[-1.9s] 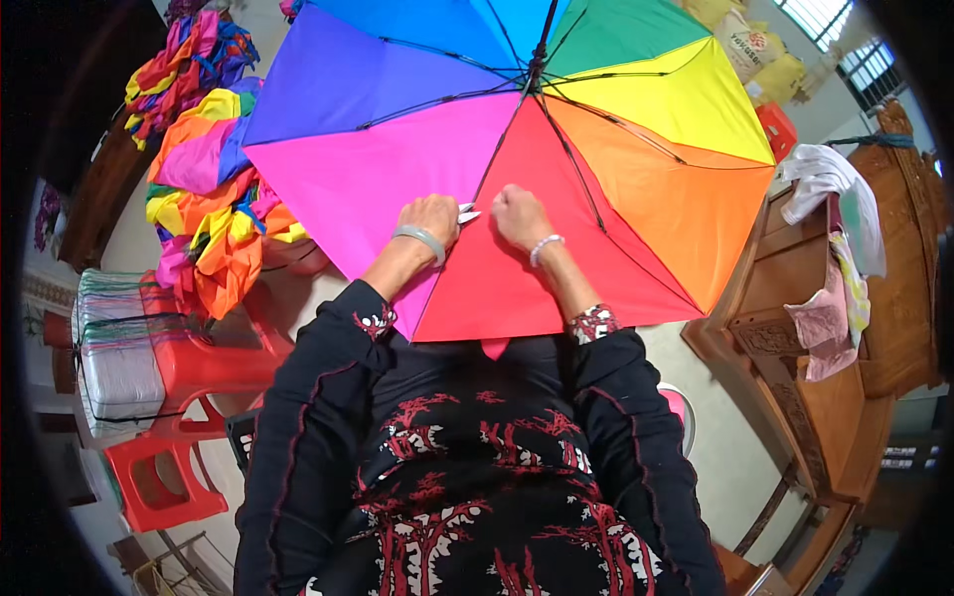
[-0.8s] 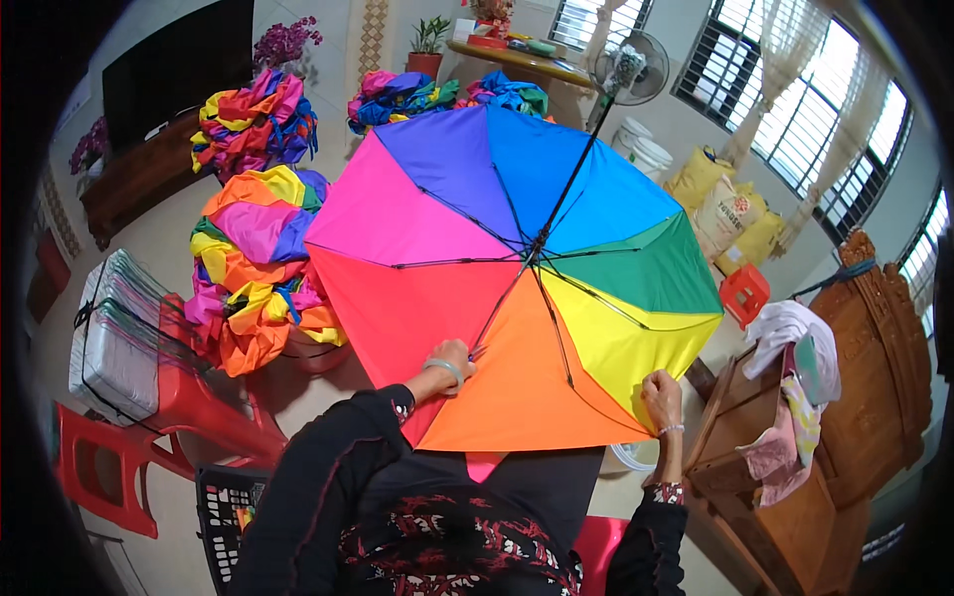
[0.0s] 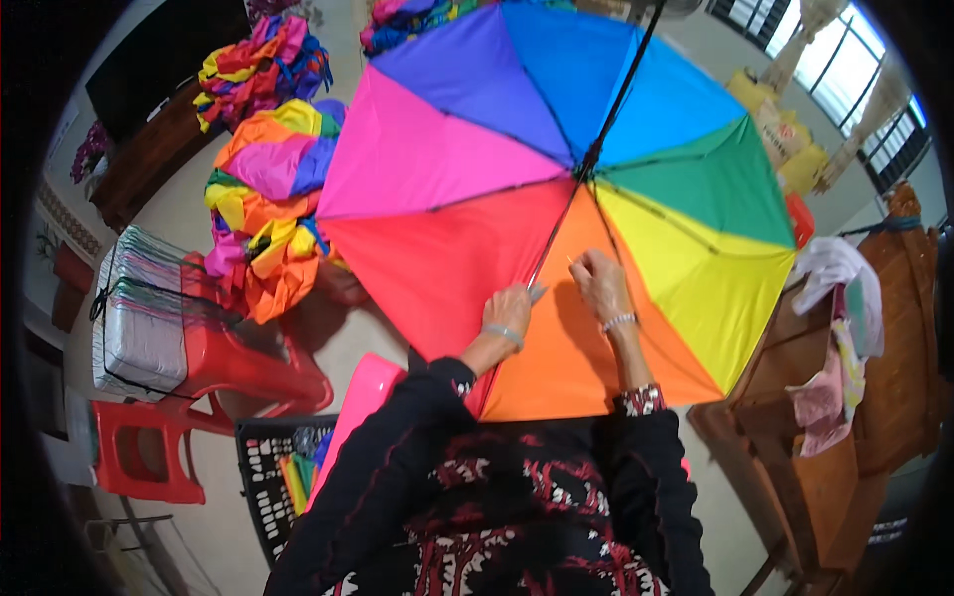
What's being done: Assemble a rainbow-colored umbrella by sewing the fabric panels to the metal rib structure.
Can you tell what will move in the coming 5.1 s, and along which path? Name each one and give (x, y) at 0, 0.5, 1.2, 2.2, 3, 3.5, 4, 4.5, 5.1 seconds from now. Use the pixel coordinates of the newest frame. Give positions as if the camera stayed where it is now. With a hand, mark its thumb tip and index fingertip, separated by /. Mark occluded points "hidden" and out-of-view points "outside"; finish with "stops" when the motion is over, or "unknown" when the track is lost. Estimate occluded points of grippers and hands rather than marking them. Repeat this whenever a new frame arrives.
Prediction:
rainbow umbrella: (563, 201) (560, 223) stops
small thread snips: (534, 294) (510, 288) (500, 281) (488, 279) (494, 280) (501, 284) (507, 286) stops
sewing needle with thread: (571, 262) (542, 282) (525, 292) (522, 298) (524, 296) (525, 295) (553, 283) (533, 295) (532, 297)
left hand: (524, 299)/(518, 301) (515, 296)/(516, 311) (516, 292)/(520, 301) (504, 286)/(507, 294) (509, 289)/(510, 299) (518, 291)/(519, 301) (519, 293)/(522, 302) stops
right hand: (580, 262)/(583, 267) (545, 290)/(547, 290) (529, 292)/(531, 298) (529, 300)/(525, 303) (518, 297)/(518, 308) (528, 297)/(529, 304) (560, 287)/(559, 289) (538, 296)/(540, 298) (537, 301)/(539, 302)

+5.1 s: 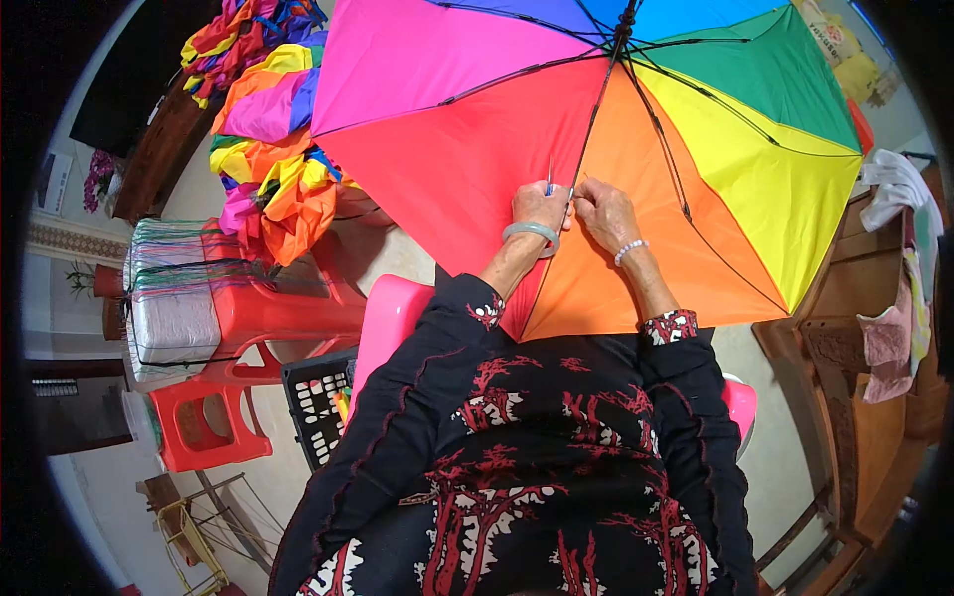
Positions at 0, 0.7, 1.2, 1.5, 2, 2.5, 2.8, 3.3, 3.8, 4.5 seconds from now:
sewing needle with thread: (574, 191) (577, 194) (576, 193) (578, 196) (593, 190) (587, 203) (598, 189) (573, 193) stops
right hand: (581, 196)/(583, 197) (584, 201)/(585, 205) (583, 193)/(586, 204) (588, 197)/(589, 202) (609, 195)/(612, 198) (597, 203)/(601, 206) (619, 179)/(618, 187) (576, 199)/(582, 205) stops

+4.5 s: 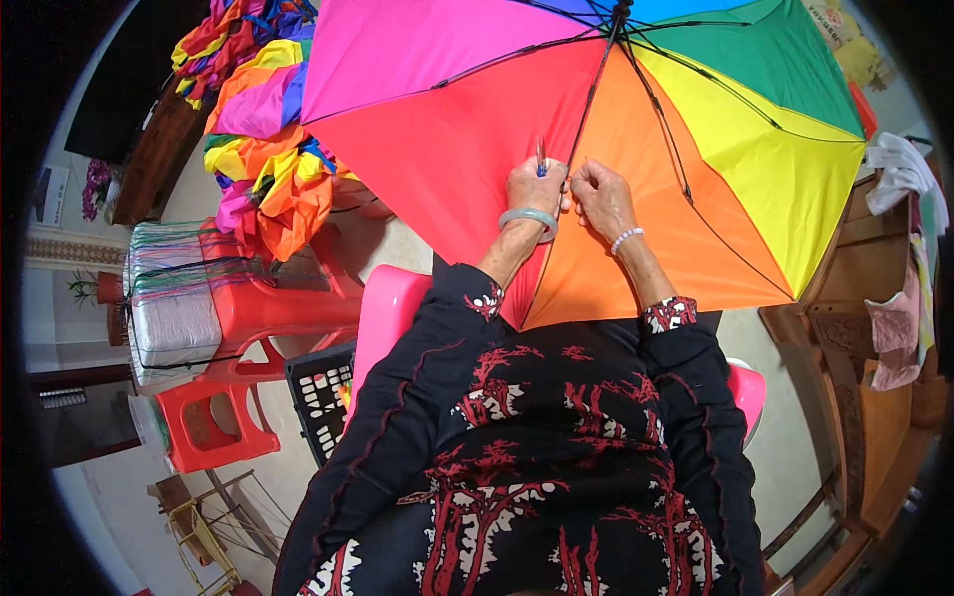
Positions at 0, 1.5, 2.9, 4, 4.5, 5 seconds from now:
right hand: (576, 180)/(578, 189) (582, 176)/(579, 185) (581, 174)/(585, 178) (591, 173)/(591, 179) (582, 175)/(588, 177) (601, 157)/(599, 162)

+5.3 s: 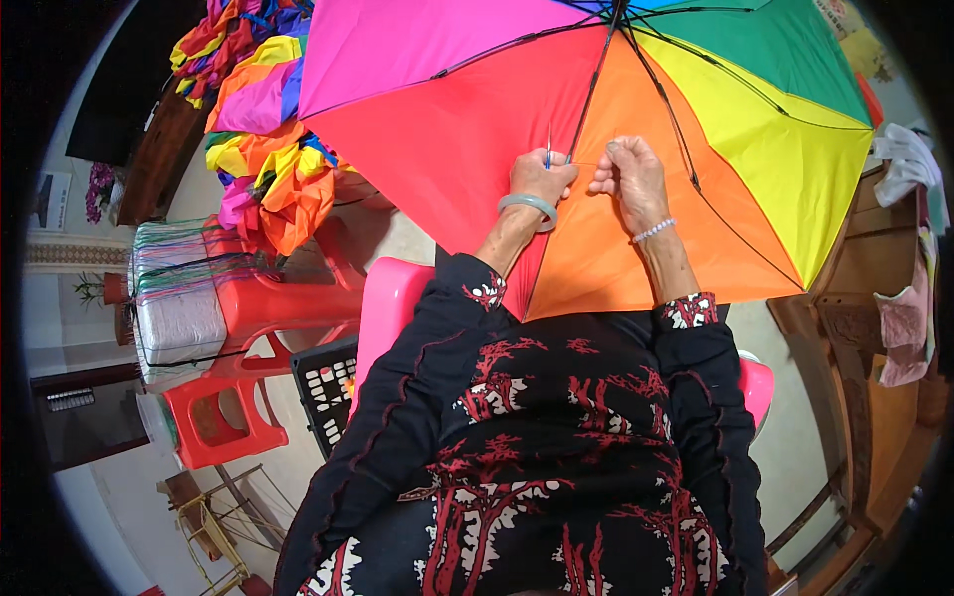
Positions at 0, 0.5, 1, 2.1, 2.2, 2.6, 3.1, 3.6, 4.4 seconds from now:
small thread snips: (549, 153) (542, 150) (534, 149) (526, 151) (524, 150) (528, 148) (523, 149) (528, 146) (534, 147)
sewing needle with thread: (595, 158) (587, 171) (574, 167) stops
left hand: (570, 166)/(565, 173) (564, 162)/(564, 172) (553, 156)/(558, 165) (544, 156)/(554, 169) (543, 156)/(554, 168) (543, 152)/(552, 161) (541, 151)/(549, 158) (546, 149)/(552, 159) (556, 153)/(560, 163)
right hand: (617, 143)/(616, 147) (598, 172)/(603, 182) (589, 161)/(591, 163) (575, 168)/(577, 165) stops

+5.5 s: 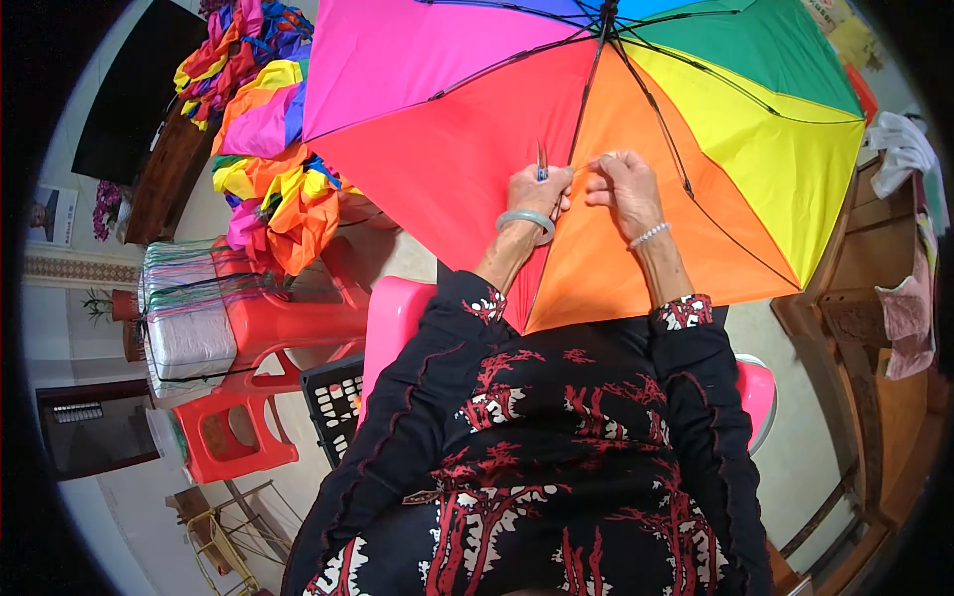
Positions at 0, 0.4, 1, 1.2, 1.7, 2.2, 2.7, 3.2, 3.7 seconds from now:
sewing needle with thread: (590, 161) (604, 168) (587, 161) (585, 167) (568, 172) stops
right hand: (600, 157)/(600, 165) (610, 155)/(612, 165) (597, 146)/(596, 149) (592, 159)/(595, 164) (573, 169)/(577, 172) (577, 182)/(583, 187) (574, 176)/(572, 172) (568, 174)/(564, 162) (569, 173)/(566, 174)

